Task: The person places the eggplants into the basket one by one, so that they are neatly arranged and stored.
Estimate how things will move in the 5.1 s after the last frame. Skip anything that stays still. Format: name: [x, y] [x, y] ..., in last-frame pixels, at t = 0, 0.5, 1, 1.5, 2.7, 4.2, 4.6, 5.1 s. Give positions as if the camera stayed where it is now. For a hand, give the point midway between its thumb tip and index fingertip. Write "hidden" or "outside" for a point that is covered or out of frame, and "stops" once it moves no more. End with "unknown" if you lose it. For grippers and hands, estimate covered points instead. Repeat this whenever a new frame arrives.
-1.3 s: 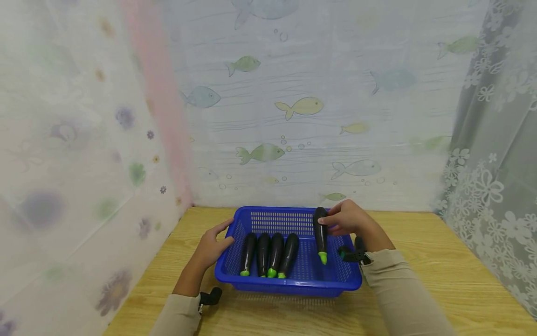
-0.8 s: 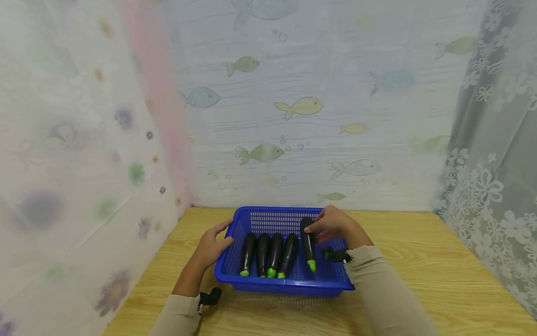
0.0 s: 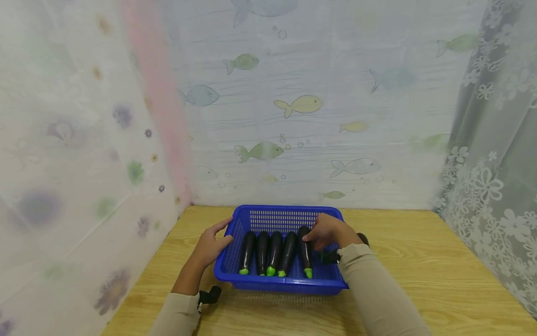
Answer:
right hand: [304, 239] [304, 243] [304, 242] [305, 240] [304, 237] [305, 231] [307, 226] [314, 216]

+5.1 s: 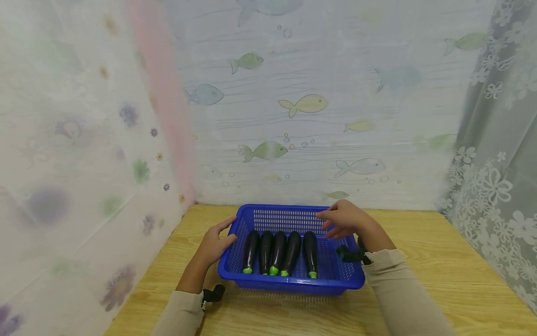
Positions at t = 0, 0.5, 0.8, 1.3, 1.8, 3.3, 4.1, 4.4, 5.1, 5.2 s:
dark purple eggplant with green stem: hidden hidden [368, 259] [368, 259] [368, 259] [368, 259] [369, 257] [370, 254] [370, 245] [370, 245]
right hand: [318, 216] [336, 211] [350, 211] [370, 223] [376, 231] [368, 246] [370, 244] [371, 240] [371, 233] [371, 232]

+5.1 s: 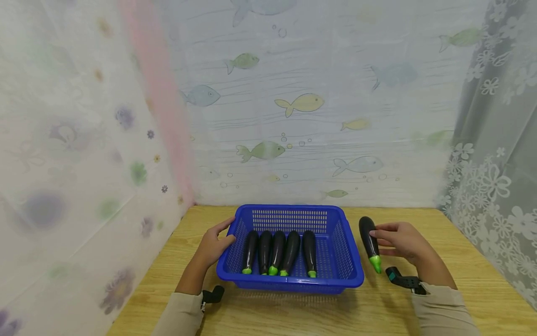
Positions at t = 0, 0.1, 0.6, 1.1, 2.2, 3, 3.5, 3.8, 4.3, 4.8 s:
dark purple eggplant with green stem: [369, 244] [369, 243] [367, 238] [361, 234] [335, 229] [320, 245] [320, 248] [319, 248] [321, 253] [328, 254]
right hand: [370, 231] [370, 230] [368, 225] [362, 221] [335, 215] [320, 235] [320, 236] [319, 234] [319, 228] [319, 223]

